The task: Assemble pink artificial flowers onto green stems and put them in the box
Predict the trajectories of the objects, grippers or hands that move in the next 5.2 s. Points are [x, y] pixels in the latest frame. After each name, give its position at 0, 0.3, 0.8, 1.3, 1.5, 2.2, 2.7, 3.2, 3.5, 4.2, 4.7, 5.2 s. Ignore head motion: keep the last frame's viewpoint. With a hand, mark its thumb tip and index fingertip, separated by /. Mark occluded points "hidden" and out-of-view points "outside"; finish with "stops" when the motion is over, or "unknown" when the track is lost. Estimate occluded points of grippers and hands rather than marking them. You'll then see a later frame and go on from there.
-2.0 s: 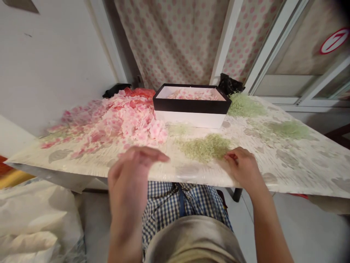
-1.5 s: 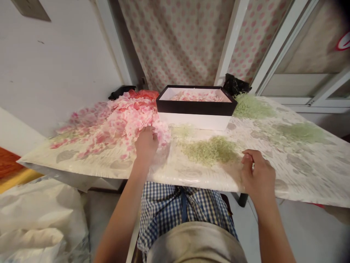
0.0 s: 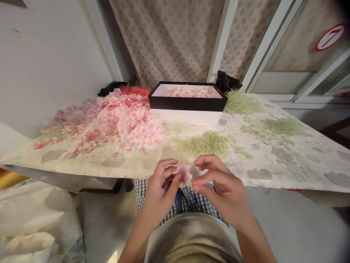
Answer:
pink fabric flower: [185, 176] [191, 187] [191, 184] [195, 199] [196, 203] [197, 197] [215, 165] [215, 165] [215, 166] [215, 167] [216, 179] [199, 208]
thin green stem: hidden hidden hidden hidden hidden hidden hidden [163, 123] [162, 120] [164, 116] [162, 133] [179, 190]
left hand: [180, 173]/[178, 165] [188, 190]/[190, 179] [184, 186]/[193, 179] [184, 198]/[189, 211] [187, 203]/[190, 216] [188, 202]/[196, 215] [167, 134]/[171, 132] [167, 122]/[166, 124] [164, 118]/[163, 117] [166, 114]/[163, 113] [169, 131]/[165, 135] [195, 192]/[182, 187]
right hand: [196, 181]/[196, 185] [192, 187]/[195, 191] [199, 178]/[196, 178] [197, 208]/[199, 207] [196, 208]/[198, 208] [191, 197]/[194, 196] [215, 167]/[217, 167] [214, 167]/[215, 166] [214, 167]/[216, 166] [215, 167]/[216, 167] [211, 178]/[214, 177] [202, 197]/[193, 207]

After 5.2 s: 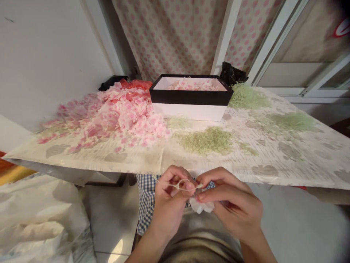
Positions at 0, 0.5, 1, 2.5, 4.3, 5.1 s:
pink fabric flower: [202, 204] [203, 204] [205, 211] [212, 214] hidden hidden
thin green stem: [182, 186] [183, 187] [183, 191] [191, 217] hidden hidden
left hand: [198, 187]/[185, 183] [198, 192]/[186, 184] [203, 204]/[179, 201] [186, 217]/[182, 214] [144, 149]/[145, 153] [146, 127]/[146, 129]
right hand: [205, 193]/[196, 202] [207, 195]/[198, 204] [212, 197]/[200, 211] [212, 205]/[215, 216] [253, 154]/[254, 154] [265, 149]/[265, 144]

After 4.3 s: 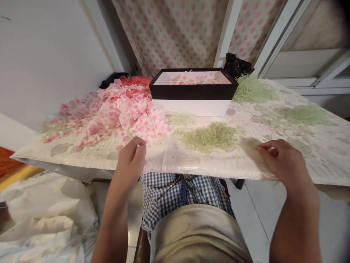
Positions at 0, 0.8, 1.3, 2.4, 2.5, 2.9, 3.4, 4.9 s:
pink fabric flower: hidden hidden [165, 132] [199, 177] [199, 177] [212, 174] [210, 171] [200, 178]
left hand: [145, 147]/[146, 151] [147, 124]/[146, 126] [161, 138]/[161, 145] [192, 186]/[191, 195] [193, 188]/[192, 196] [149, 157]/[149, 159] [142, 144]/[144, 144] [181, 175]/[184, 174]
right hand: [259, 150]/[260, 150] [272, 146]/[272, 140] [227, 163]/[230, 164] [194, 181]/[196, 173] [193, 181]/[192, 173] [207, 172]/[205, 176] [210, 170]/[207, 170] [199, 174]/[198, 179]

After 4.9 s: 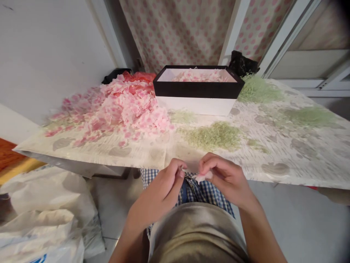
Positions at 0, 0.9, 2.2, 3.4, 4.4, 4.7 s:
pink fabric flower: [203, 176] [206, 197] [196, 208] hidden hidden hidden
pink fabric flower: hidden hidden hidden hidden [153, 134] [195, 168]
left hand: [184, 172]/[187, 172] [198, 198]/[205, 205] [186, 182]/[191, 200] [147, 130]/[150, 137] [158, 136]/[150, 147] [190, 167]/[190, 181]
right hand: [202, 172]/[202, 177] [201, 193]/[206, 203] [212, 184]/[211, 189] [249, 143]/[246, 142] [236, 147]/[236, 147] [200, 176]/[198, 180]

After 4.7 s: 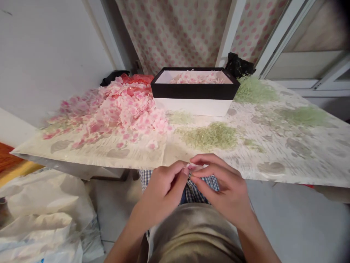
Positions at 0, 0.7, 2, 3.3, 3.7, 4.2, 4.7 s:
pink fabric flower: [192, 168] [210, 169] [186, 174] [199, 191] [202, 201] [203, 205] [206, 174]
left hand: [188, 168]/[187, 182] [157, 153]/[157, 157] [181, 174]/[183, 179] [190, 187]/[188, 198] [193, 197]/[194, 206] [197, 203]/[196, 211] [185, 181]/[193, 179]
right hand: [197, 176]/[195, 180] [208, 168]/[203, 168] [191, 180]/[192, 185] [195, 189]/[195, 196] [199, 194]/[200, 205] [202, 197]/[203, 206] [203, 173]/[206, 174]

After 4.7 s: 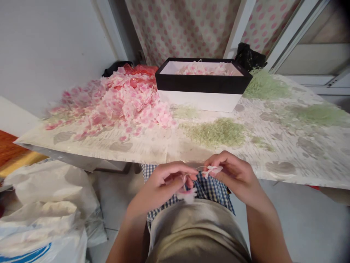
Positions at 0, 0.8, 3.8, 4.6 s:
thin green stem: [194, 172] [237, 49] hidden hidden
pink fabric flower: [212, 171] [261, 45] hidden hidden
left hand: [190, 177]/[198, 175] [165, 169]/[176, 152] [156, 146]/[158, 145] [156, 147]/[158, 145]
right hand: [209, 170]/[211, 171] [242, 79]/[251, 49] [223, 52]/[224, 59] [253, 138]/[251, 135]

